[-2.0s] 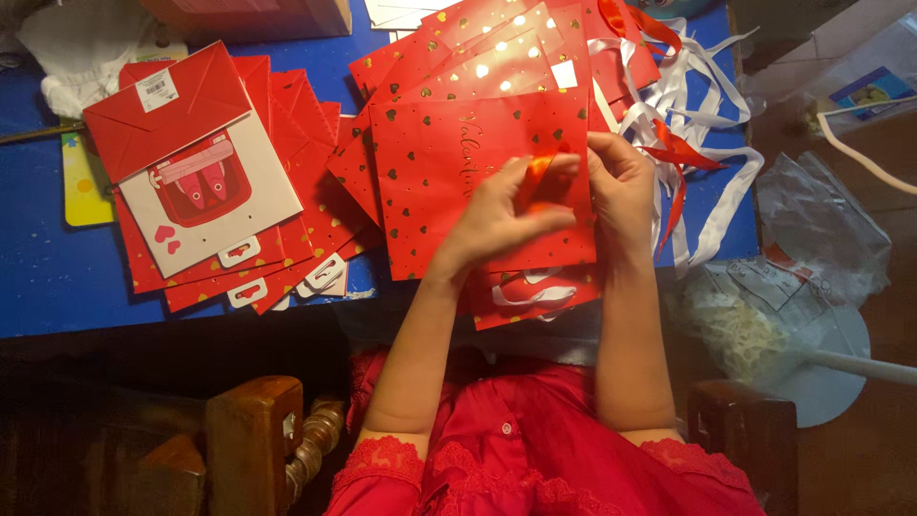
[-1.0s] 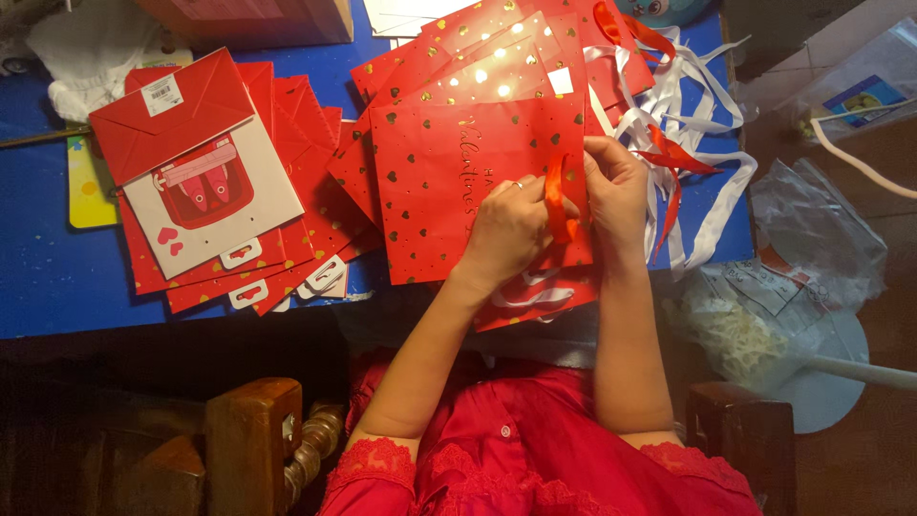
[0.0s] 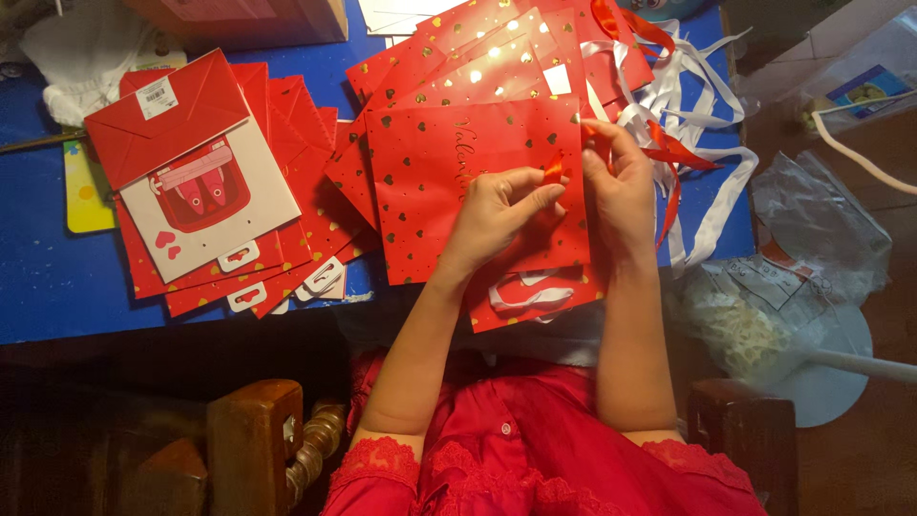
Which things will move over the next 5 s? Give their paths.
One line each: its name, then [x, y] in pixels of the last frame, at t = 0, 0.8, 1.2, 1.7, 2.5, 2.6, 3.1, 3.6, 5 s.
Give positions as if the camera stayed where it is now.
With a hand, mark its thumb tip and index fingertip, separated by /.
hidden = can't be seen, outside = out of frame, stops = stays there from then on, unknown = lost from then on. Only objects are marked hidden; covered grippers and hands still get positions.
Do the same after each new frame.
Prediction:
red Valentine's gift bag with gold hearts: [477, 188] [477, 191] [477, 190] [475, 198] [504, 172] [504, 172] [515, 108] [482, 107] [617, 84]
white and red gift bag with truck picture: [191, 165] [191, 165] [191, 165] [191, 165] [191, 165] [191, 165] [191, 165] [177, 165] [503, 129]
red satin ribbon: [553, 175] [551, 184] [560, 189] [550, 210] [529, 217] stops
left hand: [555, 187]/[564, 191] [539, 177]/[535, 146] [538, 178]/[542, 154] [536, 185]/[543, 163] [454, 251]/[418, 212] [455, 249]/[422, 211] [468, 212]/[451, 180] [293, 216]/[206, 189] [573, 205]/[566, 184]
right hand: [583, 147]/[584, 124] [590, 149]/[591, 133] [624, 133]/[617, 134] [576, 194]/[611, 129] [518, 337]/[542, 285] [515, 348]/[535, 285] [533, 242]/[520, 194] [480, 245]/[482, 214] [715, 191]/[712, 174]

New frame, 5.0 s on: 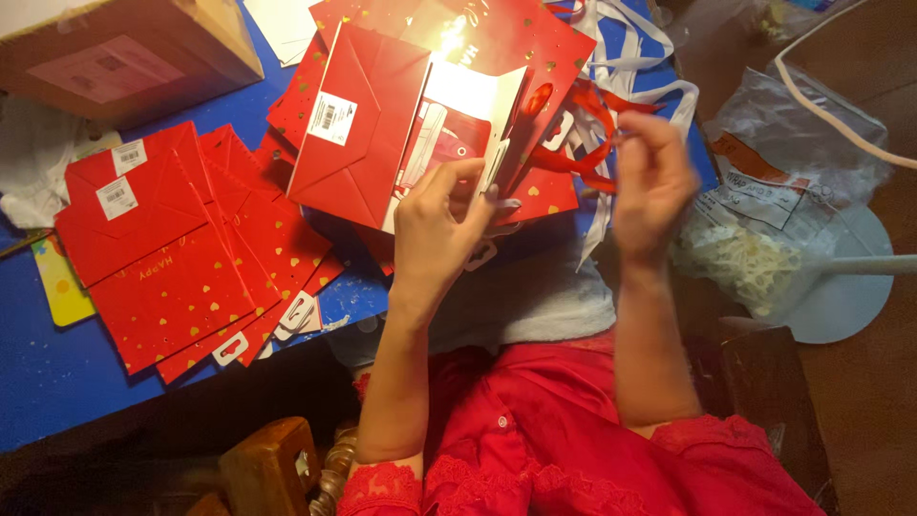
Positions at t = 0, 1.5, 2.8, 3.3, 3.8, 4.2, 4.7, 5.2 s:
white and red gift bag with truck picture: [408, 132] [399, 146] [416, 147] [415, 150] [406, 154] [404, 151] [413, 146] [415, 148]
red satin ribbon: [609, 122] [461, 164] [560, 262] [555, 283] [487, 226] [486, 229] [489, 243] [467, 202]
left hand: [490, 192]/[480, 172] [448, 185]/[467, 176] [535, 274]/[533, 267] [506, 235]/[472, 183] [459, 222]/[451, 191] [471, 228]/[455, 189] [471, 208]/[469, 200] [449, 201]/[450, 197]
right hand: [631, 141]/[624, 124] [498, 231]/[490, 229] [607, 240]/[588, 241] [551, 234]/[548, 219] [483, 217]/[487, 212] [489, 213]/[494, 206] [499, 213]/[501, 197] [498, 201]/[503, 178]

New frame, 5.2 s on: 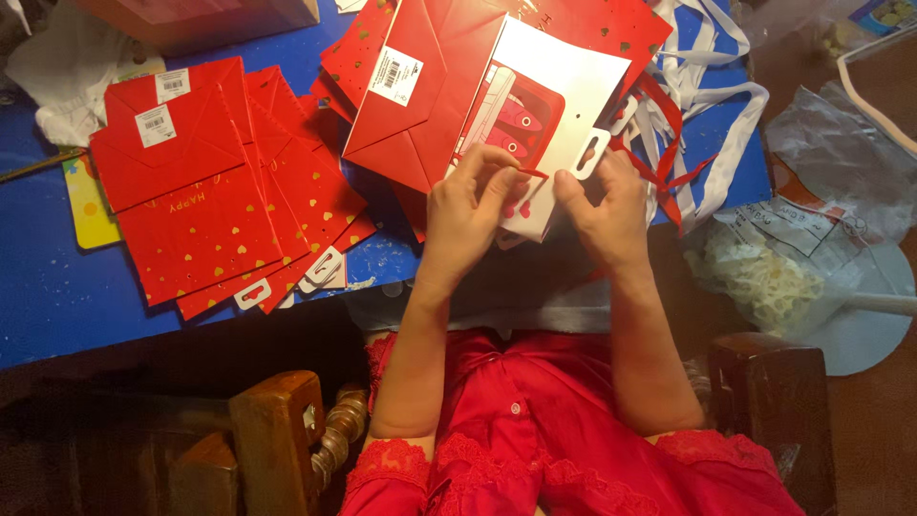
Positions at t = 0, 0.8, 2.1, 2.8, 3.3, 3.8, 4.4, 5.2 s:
white and red gift bag with truck picture: [484, 109] [483, 107] [465, 118] stops
red satin ribbon: [527, 173] [515, 176] [480, 176] [502, 194] [511, 190] [550, 185] [522, 187] [528, 242]
left hand: [511, 169]/[511, 166] [507, 188]/[532, 158] [452, 136]/[464, 132] [497, 164]/[504, 152] [532, 192]/[529, 180] [543, 197]/[546, 169] [513, 184]/[516, 160] [493, 285]/[515, 269]
right hand: [559, 177]/[567, 154] [562, 181]/[565, 163] [537, 195]/[529, 173] [533, 197]/[530, 180] [538, 194]/[535, 176] [549, 189]/[544, 173] [537, 191]/[538, 176] [549, 183]/[579, 119]

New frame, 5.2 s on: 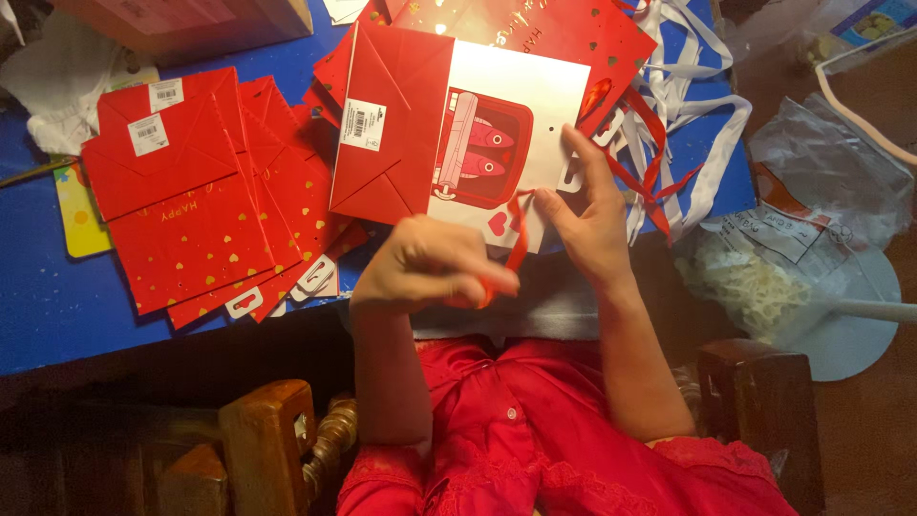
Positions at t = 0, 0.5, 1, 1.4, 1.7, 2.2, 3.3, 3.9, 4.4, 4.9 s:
white and red gift bag with truck picture: [456, 135] [454, 140] [443, 154] [433, 160] [433, 160] [440, 160] [438, 162] stops
red satin ribbon: [516, 251] [493, 235] [485, 241] [465, 236] [460, 239] [459, 217] [473, 202] [477, 179] [486, 161] [487, 151]
left hand: [481, 293]/[503, 278] [524, 145]/[524, 136] [527, 146]/[512, 152] [516, 141]/[503, 141] [512, 145]/[506, 148] [496, 135]/[498, 132] [482, 127]/[491, 134] [465, 114]/[487, 123] [518, 151]/[506, 149] [512, 138]/[498, 156]
right hand: [537, 193]/[566, 131] [543, 192]/[564, 136] [543, 187]/[556, 141] [535, 154]/[530, 125] [521, 157]/[526, 140] [554, 141]/[548, 132] [567, 132]/[569, 131] [555, 152]/[556, 132] [536, 168]/[531, 148] [516, 166]/[531, 156]

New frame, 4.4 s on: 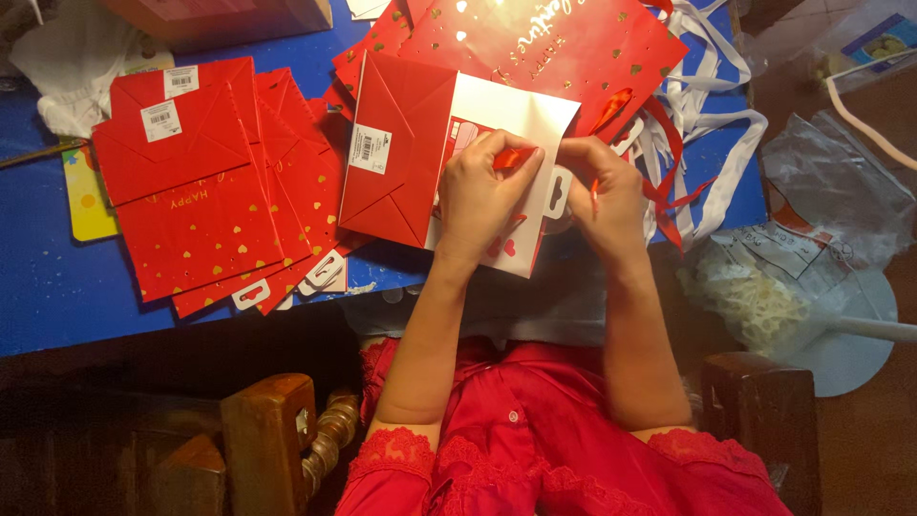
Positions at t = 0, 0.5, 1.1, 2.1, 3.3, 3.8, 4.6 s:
white and red gift bag with truck picture: [454, 161] [453, 161] [454, 162] [455, 164] [500, 158] [475, 148] [472, 170]
red satin ribbon: [507, 163] [505, 152] [510, 183] [509, 187] [493, 216] stops
left hand: [541, 156]/[528, 153] [536, 142]/[519, 160] [511, 131]/[502, 172] [521, 142]/[514, 173] [545, 254]/[557, 229] [501, 269]/[504, 236] [470, 256]/[481, 244]
right hand: [557, 173]/[553, 153] [537, 170]/[552, 161] [540, 170]/[550, 138] [554, 152]/[559, 153] [536, 228]/[543, 209] [583, 279]/[540, 257] [546, 292]/[547, 266]

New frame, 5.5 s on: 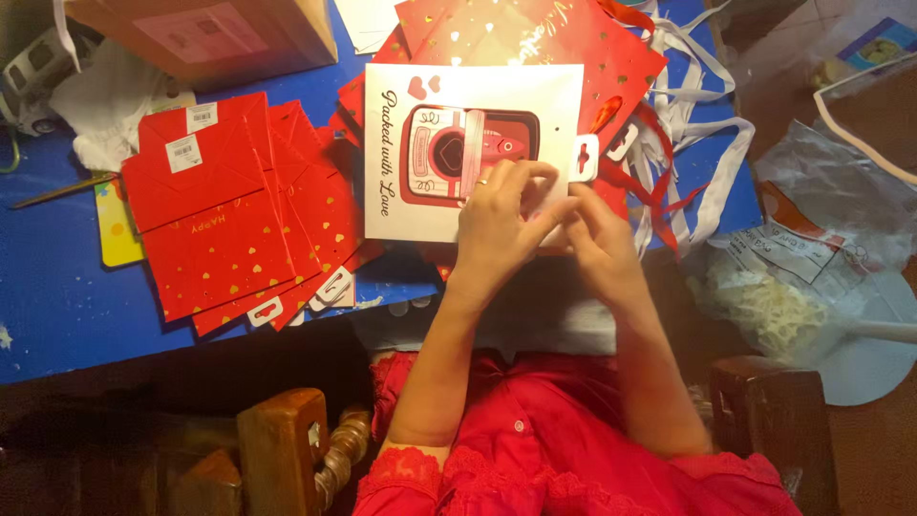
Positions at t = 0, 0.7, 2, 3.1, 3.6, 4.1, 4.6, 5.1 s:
red Valentine's gift bag with gold hearts: [537, 36] [537, 36] [537, 36] [474, 44] [463, 50] [447, 50] stops
white and red gift bag with truck picture: [473, 153] [476, 153] [447, 145] [443, 157] [442, 159] [432, 164] [425, 166] [424, 168]
white ribbon: hidden hidden hidden hidden hidden [659, 106] [609, 109] [608, 113]
left hand: [577, 203]/[549, 175] [561, 200]/[549, 185] [519, 173]/[518, 169] [519, 179]/[518, 175] [517, 184]/[514, 178] [513, 186]/[510, 180] [503, 191]/[501, 175] [506, 194]/[505, 184]
right hand: [564, 206]/[559, 182] [611, 140]/[637, 94] [633, 29]/[628, 35] [524, 91]/[588, 5] [530, 140]/[569, 58] [661, 88]/[670, 82] [528, 190]/[530, 179] [522, 192]/[532, 181]

